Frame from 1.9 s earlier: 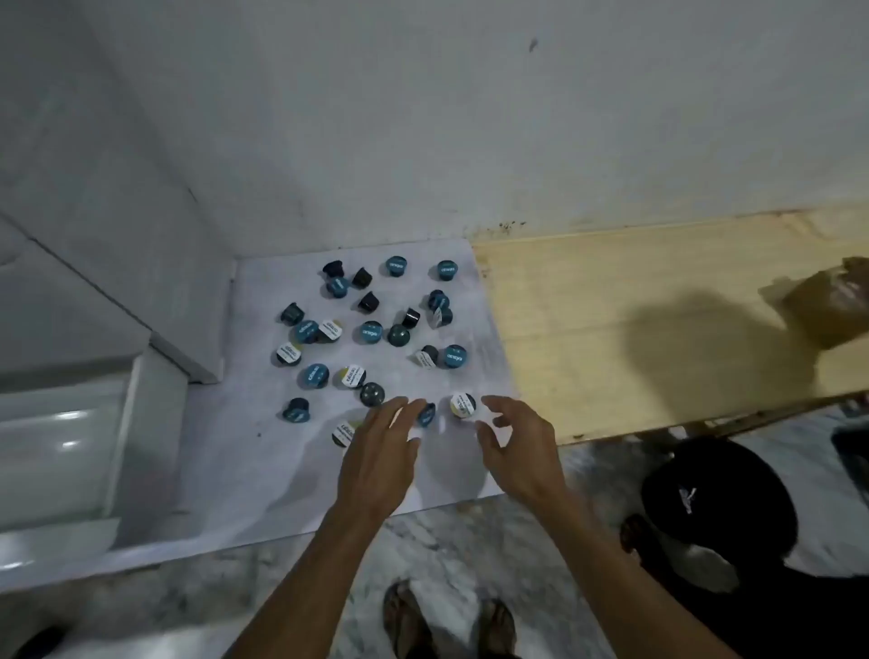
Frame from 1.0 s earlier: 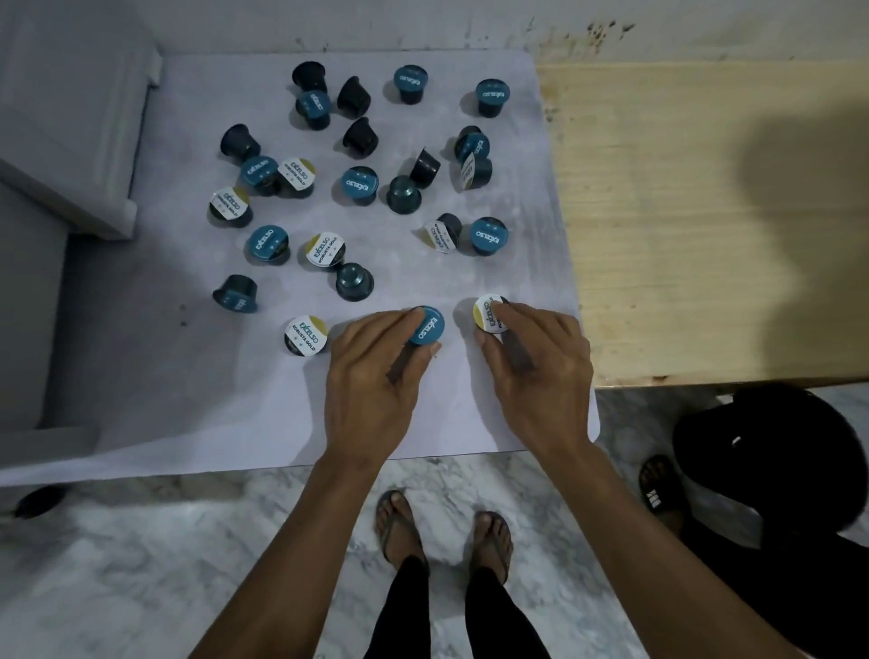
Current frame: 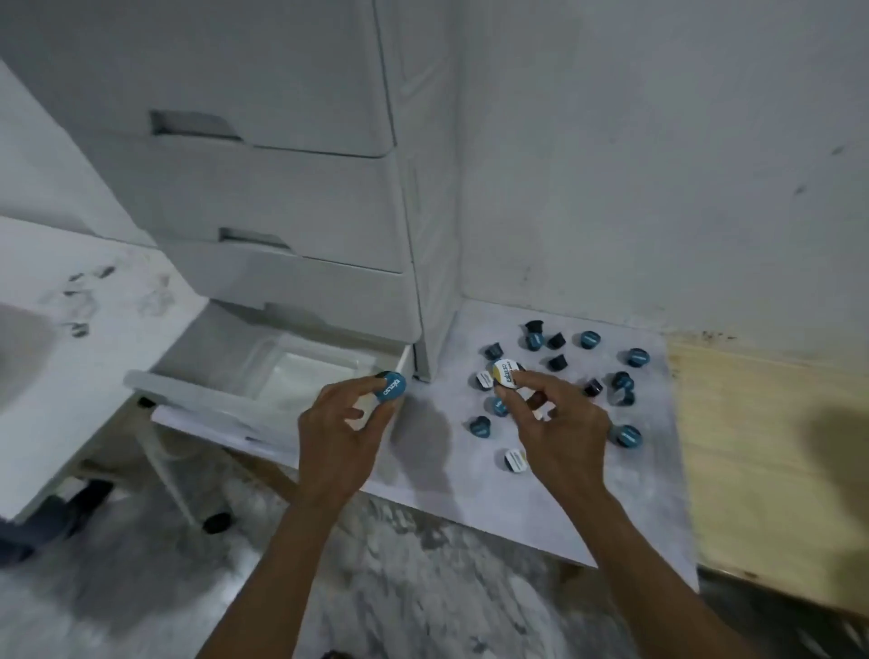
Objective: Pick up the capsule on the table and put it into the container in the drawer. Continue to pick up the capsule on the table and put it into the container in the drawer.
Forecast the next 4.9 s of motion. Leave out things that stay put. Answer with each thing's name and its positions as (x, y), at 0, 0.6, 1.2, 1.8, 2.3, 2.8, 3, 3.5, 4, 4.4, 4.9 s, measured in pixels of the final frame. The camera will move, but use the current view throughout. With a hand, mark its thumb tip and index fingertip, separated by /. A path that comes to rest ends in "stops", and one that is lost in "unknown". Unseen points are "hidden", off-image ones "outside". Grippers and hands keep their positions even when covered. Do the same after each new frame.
blue-lidded coffee capsule: (390, 386) (211, 347) (236, 375) (245, 389) (238, 395) stops
white-lidded coffee capsule: (505, 372) (295, 359) (268, 386) (260, 397) (261, 401) stops
left hand: (394, 405)/(385, 380) (209, 358)/(210, 344) (231, 379)/(240, 372) (234, 392)/(242, 390) (235, 393)/(247, 390) (227, 374)/(248, 359) (225, 354)/(245, 337) (350, 378)/(359, 358) (545, 448)/(545, 426) (593, 426)/(597, 403) (607, 421)/(608, 422)
right hand: (506, 390)/(516, 379) (286, 372)/(295, 362) (263, 390)/(268, 385) (258, 398)/(265, 399) (260, 405)/(263, 399) (255, 378)/(268, 361) (252, 350)/(281, 331) (379, 406)/(402, 395) (616, 485)/(634, 473) (648, 450)/(661, 436) (618, 441)/(619, 428)

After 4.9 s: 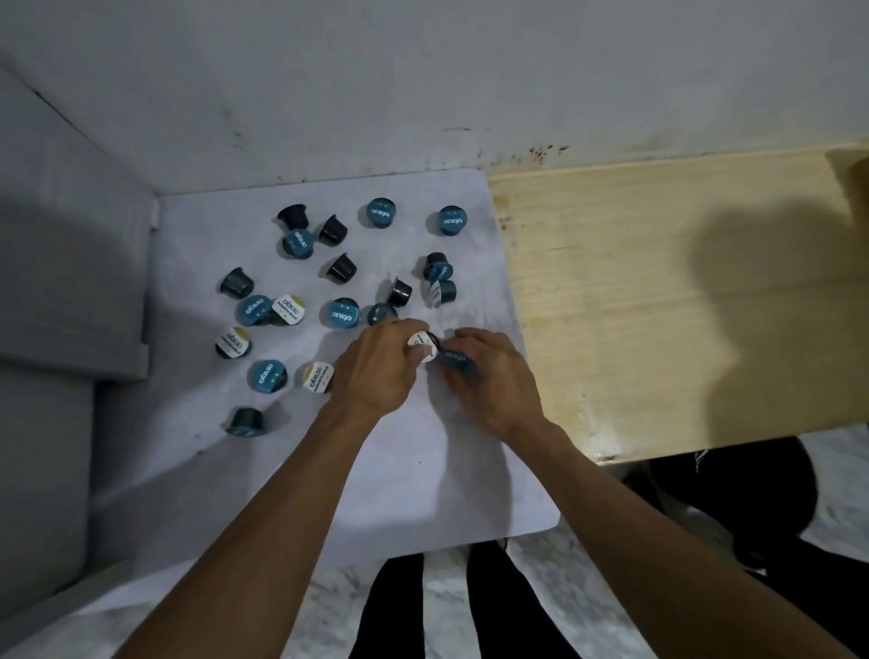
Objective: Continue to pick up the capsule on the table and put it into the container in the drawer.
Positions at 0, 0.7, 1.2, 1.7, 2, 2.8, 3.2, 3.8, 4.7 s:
white-lidded coffee capsule: (424, 345) (420, 336) (411, 349) outside outside outside outside outside outside
blue-lidded coffee capsule: (458, 360) (457, 349) (460, 347) (162, 404) outside outside outside outside outside
left hand: (424, 345)/(427, 344) (427, 349)/(414, 328) (421, 363)/(404, 346) outside outside outside outside outside outside
right hand: (445, 368)/(444, 347) (464, 360)/(471, 340) (467, 367)/(476, 346) (163, 452)/(174, 407) outside outside outside outside outside

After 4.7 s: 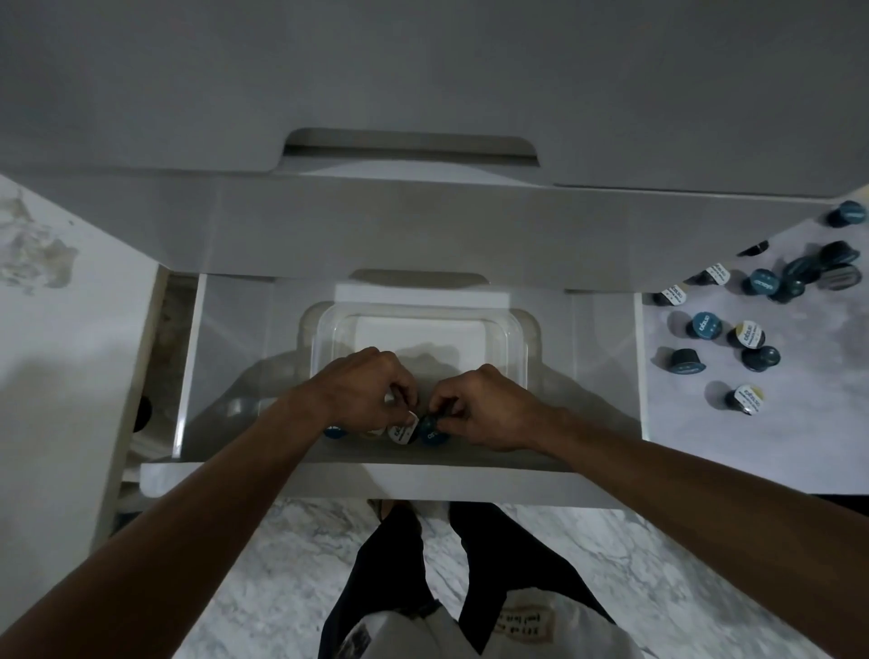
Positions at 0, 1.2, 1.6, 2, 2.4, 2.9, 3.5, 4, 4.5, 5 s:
white-lidded coffee capsule: (745, 398) (745, 398) (745, 398) (745, 398) (746, 399) (744, 394) (768, 397) outside (476, 470) (461, 386)
blue-lidded coffee capsule: (760, 357) (760, 357) (760, 357) (760, 357) (762, 355) (780, 360) (813, 366) outside (613, 431) (501, 393)
left hand: (414, 418)/(415, 406) outside (826, 439)/(809, 407) (791, 426)/(757, 383) (767, 408)/(753, 386) (762, 408)/(740, 386) (782, 410)/(765, 393) outside (486, 488)/(482, 483) (467, 401)/(461, 393)
right hand: (439, 424)/(432, 414) outside outside (780, 366)/(794, 342) (762, 361)/(761, 342) (779, 368)/(788, 357) (816, 381)/(825, 364) outside (619, 455)/(628, 428) (507, 404)/(504, 386)

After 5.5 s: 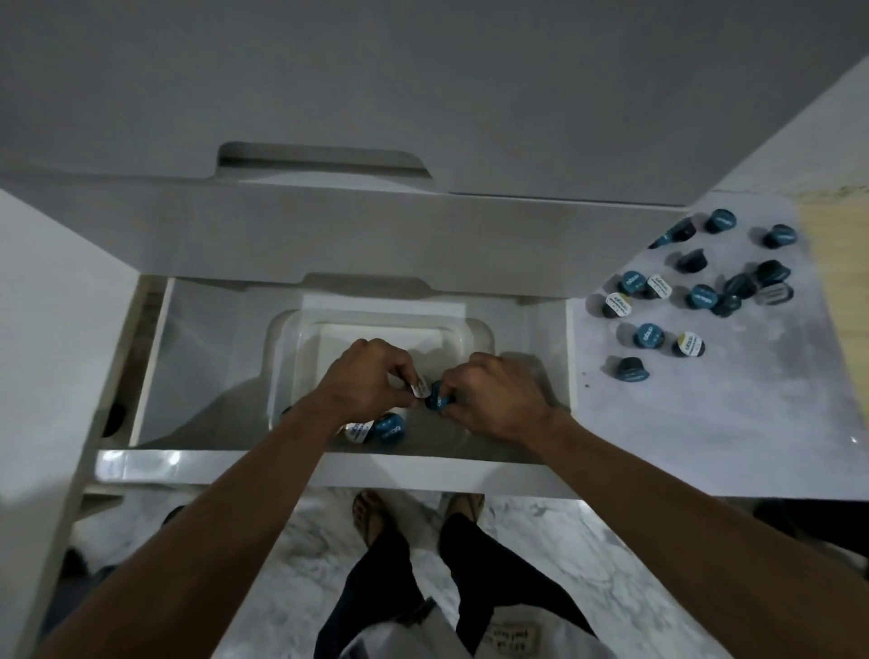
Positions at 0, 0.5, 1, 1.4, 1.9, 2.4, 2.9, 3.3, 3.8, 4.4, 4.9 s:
white-lidded coffee capsule: (418, 387) (416, 402) (420, 418) (419, 426) stops
blue-lidded coffee capsule: (436, 395) (446, 401) (444, 413) (445, 434) stops
blue-lidded coffee capsule: (631, 370) (631, 370) (631, 370) (631, 370) (631, 370) (631, 370) (631, 370) (631, 370) (632, 363) (632, 363) (709, 370)
white-lidded coffee capsule: (688, 345) (688, 345) (688, 345) (688, 345) (688, 345) (688, 345) (688, 345) (688, 345) (688, 345) (690, 343) (769, 354)
left hand: (416, 406)/(414, 390) (415, 412)/(410, 399) (424, 415)/(425, 397) (420, 417)/(423, 405) (408, 402)/(412, 382) (562, 389)/(554, 352) (793, 382)/(771, 356) (668, 388)/(655, 353) (639, 356)/(631, 361) (645, 371)/(625, 354) (718, 376)/(696, 366)
right hand: (441, 404)/(442, 396) (444, 398)/(450, 390) (448, 408)/(448, 401) (450, 422)/(454, 419) (443, 382)/(447, 353) (573, 385)/(584, 343) outside/(866, 383) (758, 370)/(760, 345) (690, 359)/(691, 341) (690, 353)/(697, 339) (765, 369)/(776, 353)

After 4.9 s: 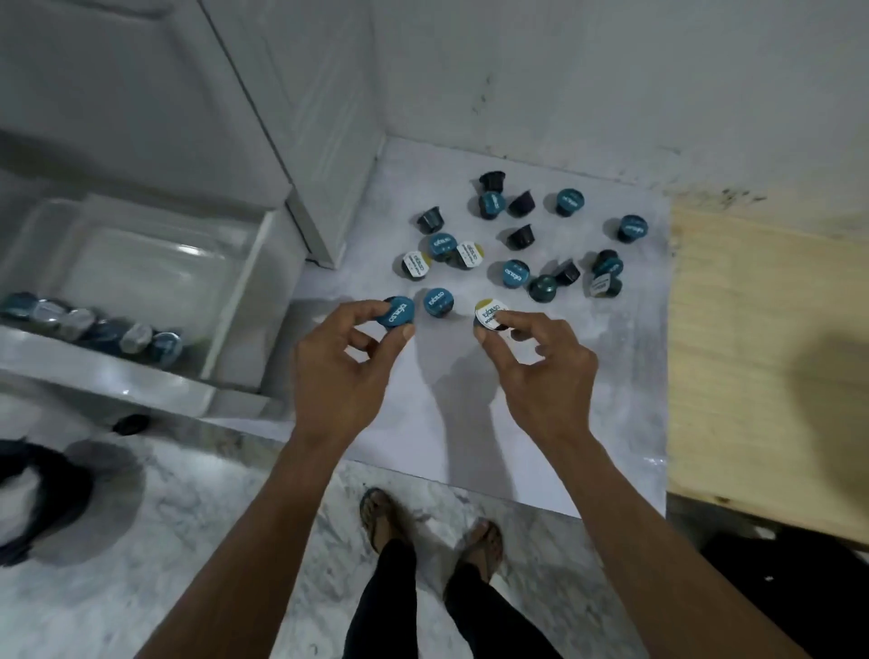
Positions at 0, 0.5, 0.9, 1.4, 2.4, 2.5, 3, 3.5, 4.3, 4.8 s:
blue-lidded coffee capsule: (396, 312) outside outside outside (27, 268) (30, 270) stops
white-lidded coffee capsule: (490, 315) (243, 250) outside (47, 247) (78, 276) (75, 277) stops
left hand: (406, 322)/(386, 307) outside outside outside (14, 281)/(35, 265) (19, 272)/(34, 262) (26, 269)/(41, 260) outside (366, 401)/(378, 362) (518, 287)/(520, 258)
right hand: (483, 331)/(499, 316) (224, 275)/(245, 246) outside (28, 255)/(33, 246) (72, 286)/(70, 270) (66, 290)/(68, 271) (64, 293)/(57, 276) (20, 263)/(29, 232) (434, 448)/(471, 420) (654, 331)/(666, 310)

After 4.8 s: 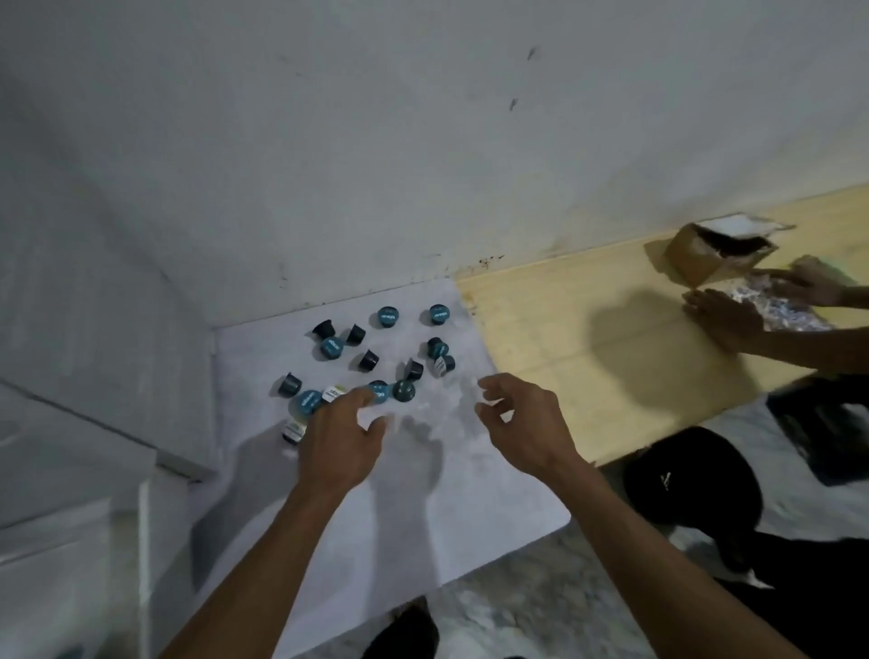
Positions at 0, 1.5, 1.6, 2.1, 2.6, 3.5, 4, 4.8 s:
blue-lidded coffee capsule: (377, 391) (384, 396) (388, 397) (342, 431) outside outside outside outside
white-lidded coffee capsule: (444, 364) (442, 369) (442, 372) (401, 394) outside outside outside outside
left hand: (384, 416)/(374, 393) (391, 404)/(377, 392) (394, 405)/(381, 393) (352, 445)/(337, 427) outside outside outside outside
right hand: (480, 403)/(481, 383) (442, 378)/(447, 366) (443, 383)/(449, 371) (406, 410)/(411, 389) outside outside outside (9, 656)/outside

